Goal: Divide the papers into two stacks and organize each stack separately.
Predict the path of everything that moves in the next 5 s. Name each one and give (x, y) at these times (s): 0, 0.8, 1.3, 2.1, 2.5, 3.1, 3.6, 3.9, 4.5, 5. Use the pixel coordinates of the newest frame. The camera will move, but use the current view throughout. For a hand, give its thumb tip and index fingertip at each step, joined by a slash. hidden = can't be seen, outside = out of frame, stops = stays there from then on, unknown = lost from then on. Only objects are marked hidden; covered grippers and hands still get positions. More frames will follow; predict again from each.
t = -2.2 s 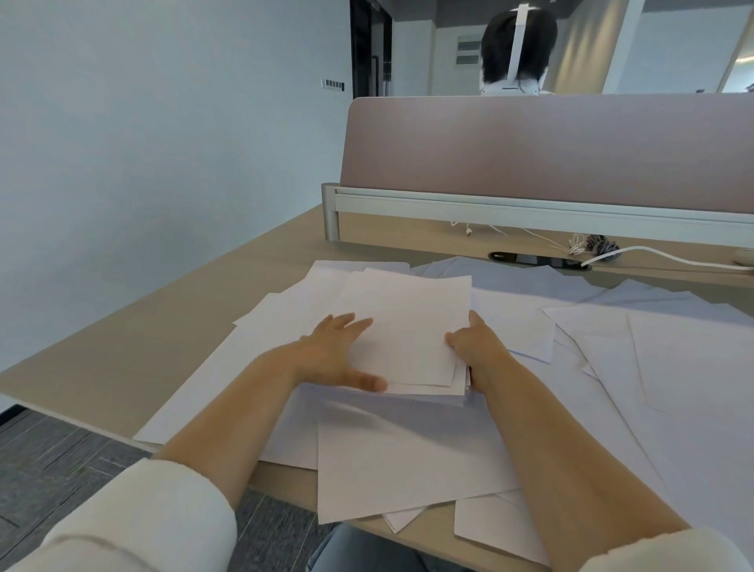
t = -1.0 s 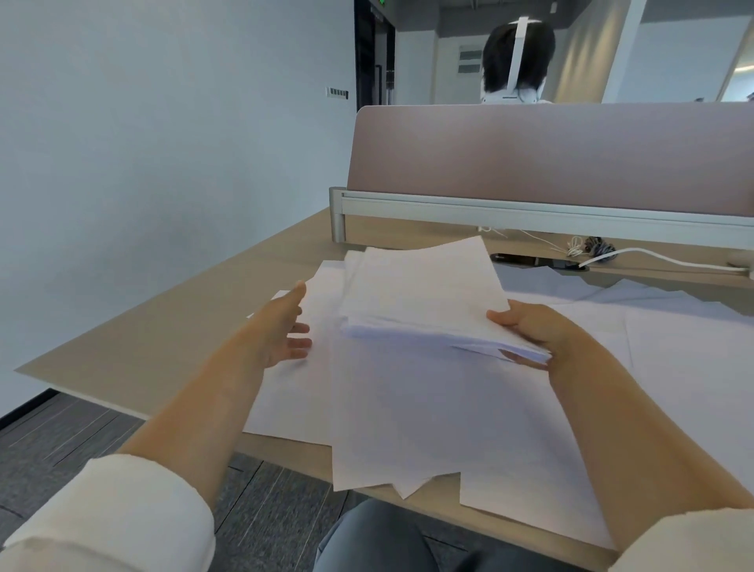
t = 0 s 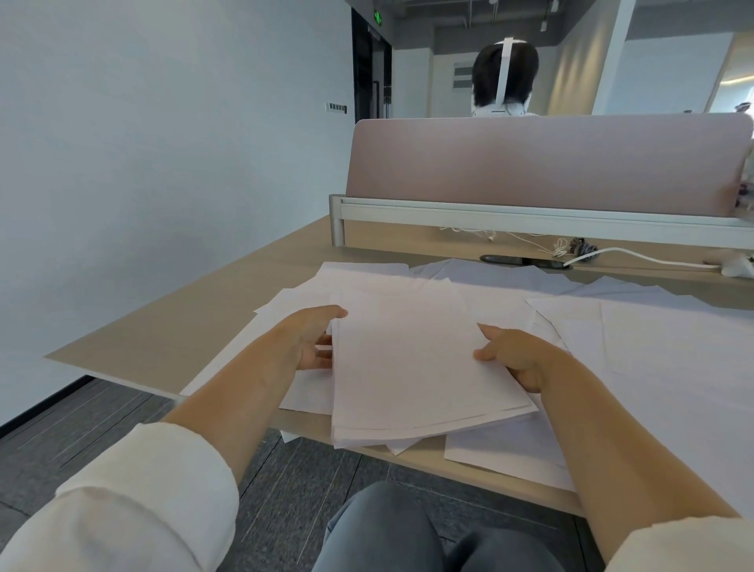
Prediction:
stack of white paper: (412, 360) (414, 327) (438, 244) (385, 328) (387, 339) (359, 380) (360, 400) (357, 335) (360, 351) (360, 326)
white paper sheet: hidden hidden (498, 308) (490, 311) (480, 280) (379, 300) (380, 321) hidden hidden hidden
left hand: (350, 319)/(335, 330) (362, 316)/(366, 318) (361, 254)/(362, 254) (340, 313)/(338, 316) (340, 329)/(342, 323) (333, 332)/(344, 324) (333, 325)/(338, 335) (315, 327)/(321, 307) (320, 325)/(320, 326) (309, 313)/(312, 301)
right hand: (474, 355)/(458, 336) (473, 320)/(470, 341) (481, 298)/(451, 340) (502, 301)/(506, 300) (498, 239)/(501, 228) (349, 342)/(353, 323) (311, 387)/(341, 375) (367, 331)/(392, 315) (406, 337)/(410, 340) (408, 310)/(404, 316)

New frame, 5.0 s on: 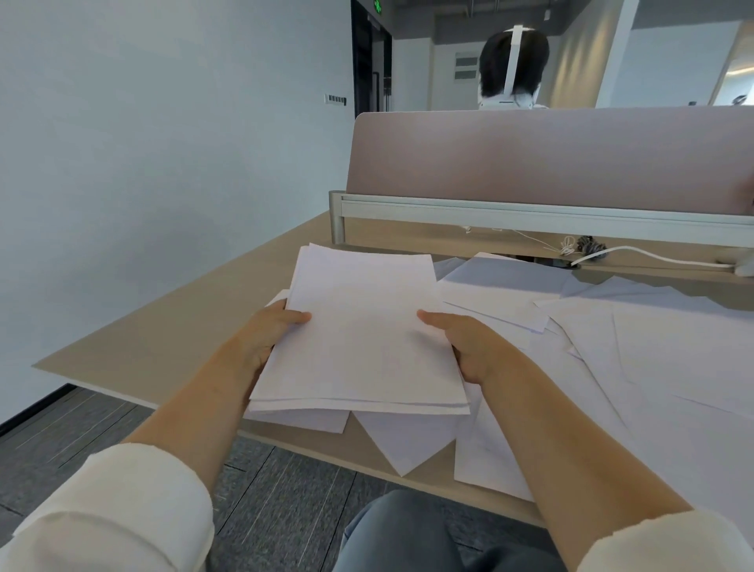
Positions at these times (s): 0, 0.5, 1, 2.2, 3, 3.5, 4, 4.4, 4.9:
stack of white paper: (363, 333) (473, 282) (505, 289) (508, 285) (510, 276) (488, 247) (485, 282) (488, 285) (489, 233)
white paper sheet: (485, 325) (485, 325) (485, 325) (485, 325) (459, 309) (471, 300) hidden hidden hidden
left hand: (309, 319)/(312, 306) (416, 265)/(411, 268) (433, 263)/(424, 274) (437, 289)/(429, 280) (450, 285)/(443, 271) (427, 289)/(430, 290) (405, 293)/(427, 285) (442, 285)/(443, 284) (436, 298)/(414, 277)
right hand: (413, 317)/(409, 322) (518, 300)/(517, 300) (540, 292)/(543, 296) (547, 303)/(547, 294) (487, 302)/(491, 289) (524, 286)/(508, 265) (491, 302)/(483, 301) (459, 323)/(475, 296) (535, 245)/(529, 252)

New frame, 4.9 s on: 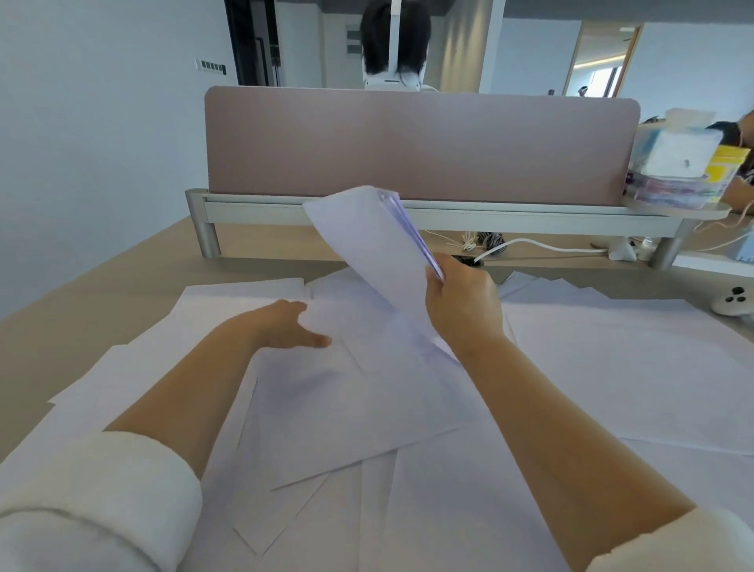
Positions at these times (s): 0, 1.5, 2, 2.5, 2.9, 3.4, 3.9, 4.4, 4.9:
stack of white paper: (383, 254) (39, 520) (53, 515) (57, 526) (60, 529) (67, 527) (62, 461) (255, 353) (473, 309)
white paper sheet: (130, 407) (79, 570) outside hidden hidden hidden hidden hidden hidden
left hand: (330, 333)/(303, 304) (5, 541)/outside outside outside outside outside outside (178, 346)/(181, 332) (391, 280)/(413, 299)
right hand: (437, 267)/(431, 274) (76, 571)/(66, 548) outside outside (113, 501)/(188, 427) (175, 459)/(185, 455) (184, 418)/(254, 377) (336, 366)/(335, 370) (551, 346)/(534, 331)

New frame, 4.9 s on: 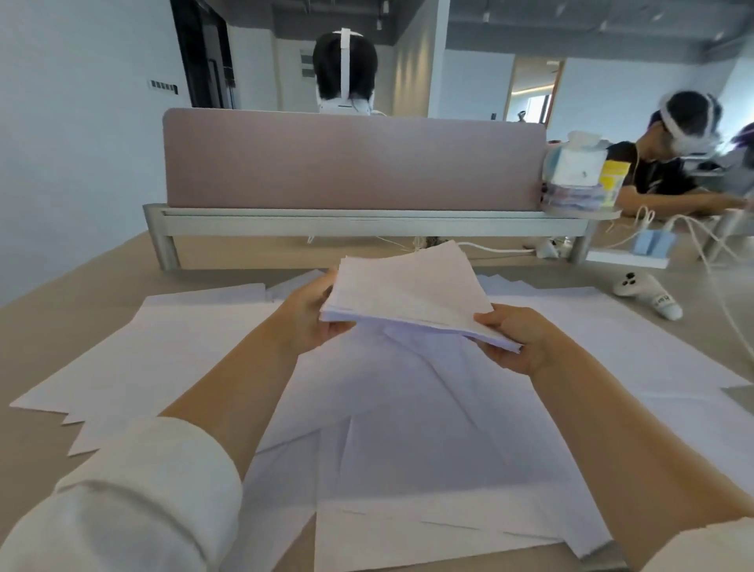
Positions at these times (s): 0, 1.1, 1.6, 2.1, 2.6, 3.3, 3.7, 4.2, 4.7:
stack of white paper: (412, 295) (589, 340) (598, 345) (593, 326) (583, 344) (533, 328) (520, 360) (536, 332) (543, 327)
left hand: (342, 273)/(361, 288) (458, 322)/(447, 330) (490, 329)/(495, 337) (503, 337)/(515, 337) (533, 317)/(522, 338) (480, 401)/(438, 343) (489, 406)/(472, 362) (582, 556)/(583, 440) (577, 530)/(587, 443)
right hand: (476, 320)/(464, 311) (542, 357)/(538, 350) (542, 376)/(536, 368) (593, 335)/(580, 364) (602, 377)/(598, 363) (587, 370)/(577, 355) (569, 377)/(565, 369) (593, 370)/(592, 363) (605, 364)/(602, 353)

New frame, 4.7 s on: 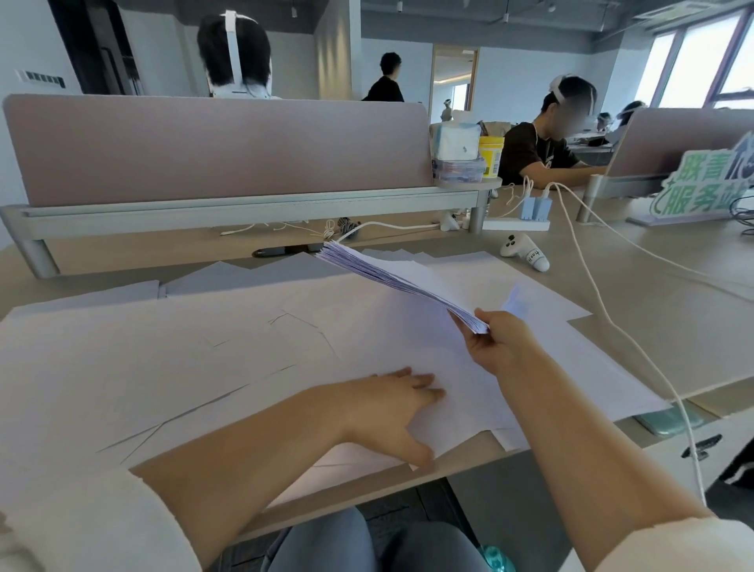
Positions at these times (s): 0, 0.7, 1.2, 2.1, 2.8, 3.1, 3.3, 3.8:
stack of white paper: (418, 287) (407, 287) (401, 311) (372, 338) (375, 360) (376, 365) (366, 335) (375, 294)
white paper sheet: (395, 366) (374, 373) (385, 370) (365, 415) (387, 449) hidden hidden hidden
left hand: (430, 451)/(447, 379) (416, 408)/(424, 377) (354, 354)/(352, 343) (292, 316)/(304, 339) (319, 341)/(310, 344) (317, 349)/(311, 329) (308, 321)/(302, 288) (318, 271)/(320, 279)
right hand: (468, 311)/(469, 303) (469, 320)/(457, 316) (459, 346)/(452, 342) (438, 340)/(432, 342) (435, 356)/(428, 349) (432, 356)/(424, 355) (419, 334)/(426, 342) (428, 298)/(422, 299)

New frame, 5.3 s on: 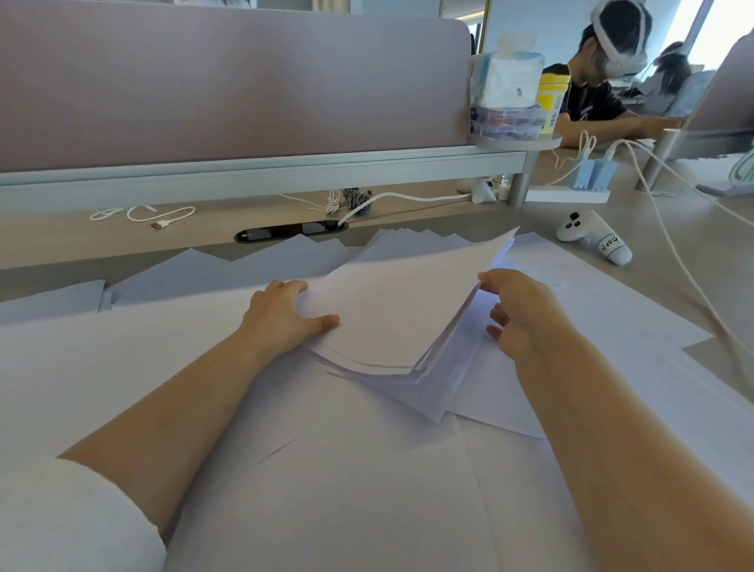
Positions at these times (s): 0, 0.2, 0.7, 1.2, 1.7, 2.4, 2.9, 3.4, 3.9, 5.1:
stack of white paper: (401, 307) (398, 310) (428, 271) (454, 329) (460, 328) (462, 327) (421, 277) (212, 318) (139, 306) (149, 383)
white paper sheet: hidden hidden hidden hidden hidden hidden (223, 414) (223, 414) (208, 395) (234, 441)
left hand: (339, 315)/(303, 280) (338, 315)/(302, 283) (341, 269)/(318, 280) (379, 320)/(353, 337) (392, 304)/(372, 306) (404, 293)/(388, 297) (331, 249)/(321, 225) (23, 265)/(64, 298) (26, 487)/outside outside/(4, 396)
right hand: (475, 275)/(479, 281) (468, 280)/(475, 283) (487, 287)/(483, 265) (522, 307)/(533, 307) (525, 310)/(520, 300) (522, 313)/(533, 303) (504, 251)/(499, 260) (326, 312)/(318, 301) (237, 326)/(235, 312) (243, 345)/(237, 326)

